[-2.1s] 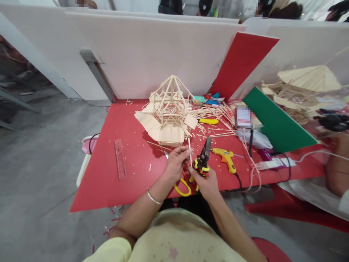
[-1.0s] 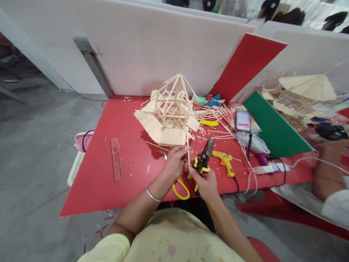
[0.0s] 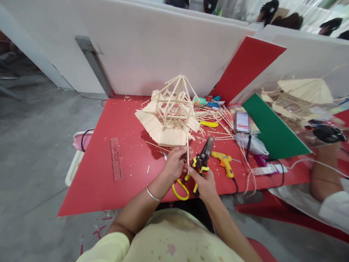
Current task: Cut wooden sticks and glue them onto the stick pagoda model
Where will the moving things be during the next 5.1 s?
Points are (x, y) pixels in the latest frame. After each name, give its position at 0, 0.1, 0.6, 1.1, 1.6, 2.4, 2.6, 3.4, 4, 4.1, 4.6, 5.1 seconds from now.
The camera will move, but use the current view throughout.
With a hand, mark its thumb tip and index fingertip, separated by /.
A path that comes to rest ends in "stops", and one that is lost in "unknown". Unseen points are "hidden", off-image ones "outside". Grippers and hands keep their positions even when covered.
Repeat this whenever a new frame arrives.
black and yellow cutting pliers: (201, 163) (201, 162) (200, 163) (210, 176) (208, 177) (208, 179) (210, 180) (204, 186) (210, 173) stops
thin wooden stick: (188, 153) (188, 153) (188, 153) (199, 154) (206, 163) (205, 167) (200, 164) (188, 156) (193, 159) (193, 161) (196, 161) (191, 158)
left hand: (189, 147)/(189, 149) (189, 147)/(189, 149) (189, 148)/(188, 149) (198, 160)/(196, 160) (202, 168)/(202, 173) (205, 174)/(200, 177) (200, 169)/(198, 170) (195, 163)/(193, 149) (194, 161)/(194, 159) (195, 163)/(194, 162) (194, 161)/(193, 161) (194, 159)/(191, 158)
right hand: (188, 168)/(188, 165) (189, 167)/(188, 164) (188, 168)/(188, 164) (207, 186)/(204, 168) (209, 189)/(206, 170) (208, 188)/(204, 173) (210, 191)/(204, 173) (214, 208)/(197, 197) (204, 177)/(217, 171) (202, 175)/(210, 165) (202, 168)/(197, 163) (207, 171)/(203, 166)

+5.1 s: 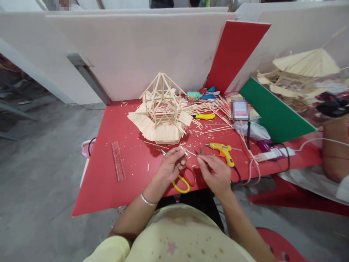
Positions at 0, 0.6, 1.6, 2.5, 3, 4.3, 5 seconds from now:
scissors with yellow and red handles: (180, 178) (180, 178) (179, 175) (168, 175) (168, 176) (175, 176) (174, 177)
thin wooden stick: (183, 151) (185, 150) (152, 160) (152, 169) (151, 171) (156, 165) (157, 166)
left hand: (185, 151)/(183, 152) (186, 150)/(184, 149) (151, 159)/(151, 163) (155, 164)/(151, 166) (153, 164)/(149, 168) (160, 167)/(160, 166) (159, 166)/(161, 171)
right hand: (201, 162)/(197, 157) (206, 168)/(202, 165) (181, 183)/(182, 165) (169, 178)/(168, 163) (169, 179)/(169, 165) (174, 180)/(174, 165) (173, 181)/(173, 167)

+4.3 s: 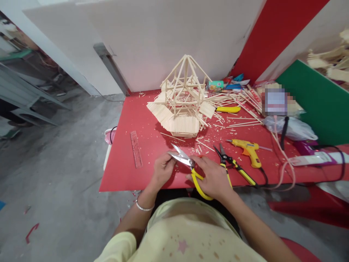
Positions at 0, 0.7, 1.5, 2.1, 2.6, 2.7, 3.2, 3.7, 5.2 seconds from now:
yellow hot glue gun: (249, 148) (249, 148) (249, 148) (249, 148) (249, 148) (249, 148) (249, 148) (249, 148) (232, 114)
thin wooden stick: (173, 156) (174, 158) (176, 157) (175, 153) (176, 156) (175, 156) (197, 157) (205, 145) (199, 131)
left hand: (178, 159)/(177, 158) (176, 158)/(178, 162) (177, 158)/(177, 166) (176, 156)/(179, 159) (177, 158)/(178, 159) (177, 157)/(178, 156) (194, 155)/(192, 155) (207, 147)/(203, 147) (201, 134)/(201, 135)
right hand: (191, 173)/(191, 159) (190, 174)/(190, 160) (191, 175)/(191, 164) (188, 175)/(189, 162) (194, 170)/(196, 160) (194, 169)/(197, 158) (203, 159)/(199, 157) (224, 156)/(220, 149) (229, 127)/(248, 120)

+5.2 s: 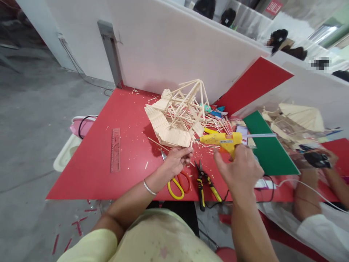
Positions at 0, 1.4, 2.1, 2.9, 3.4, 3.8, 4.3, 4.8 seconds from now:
yellow hot glue gun: (224, 140) (216, 136) (215, 136) (213, 143) (213, 145) (213, 146) (215, 137) (216, 138)
left hand: (193, 150)/(191, 151) (192, 152)/(191, 153) (193, 154)/(190, 154) stops
right hand: (218, 150)/(232, 148) (218, 147)/(225, 142) (217, 148)/(224, 142) (217, 153)/(222, 149) (216, 155)/(222, 152) (216, 154)/(223, 153) (218, 148)/(224, 142) (219, 150)/(224, 142)

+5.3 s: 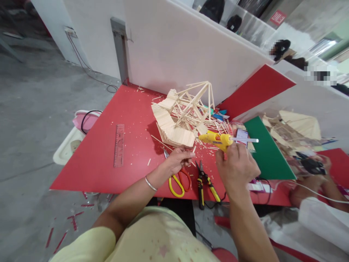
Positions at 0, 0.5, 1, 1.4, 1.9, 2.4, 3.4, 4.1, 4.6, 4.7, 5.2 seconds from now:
yellow hot glue gun: (218, 139) (224, 146) (222, 174) (226, 175) stops
thin wooden stick: (194, 149) (193, 149) (195, 150) (196, 152) (198, 151) (196, 141) stops
left hand: (195, 155)/(192, 151) (194, 155)/(192, 151) (197, 155)/(193, 152) (198, 157)/(194, 156) (199, 156)/(195, 157) (193, 140)/(194, 141) stops
right hand: (222, 150)/(227, 144) (223, 155)/(234, 153) (224, 175)/(226, 174) (198, 163)/(197, 157) (199, 161)/(199, 157) (198, 151)/(199, 146) (196, 151)/(197, 145) (197, 150)/(197, 144) stops

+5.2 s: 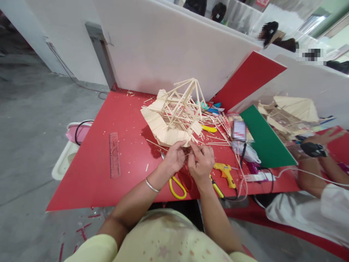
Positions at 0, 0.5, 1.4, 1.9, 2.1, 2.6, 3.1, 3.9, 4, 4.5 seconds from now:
right hand: (194, 152)/(190, 142) (194, 152)/(190, 142) (194, 151)/(191, 141) (196, 153)/(194, 143) (201, 157)/(200, 147) (196, 154)/(193, 142) (194, 152)/(191, 140) stops

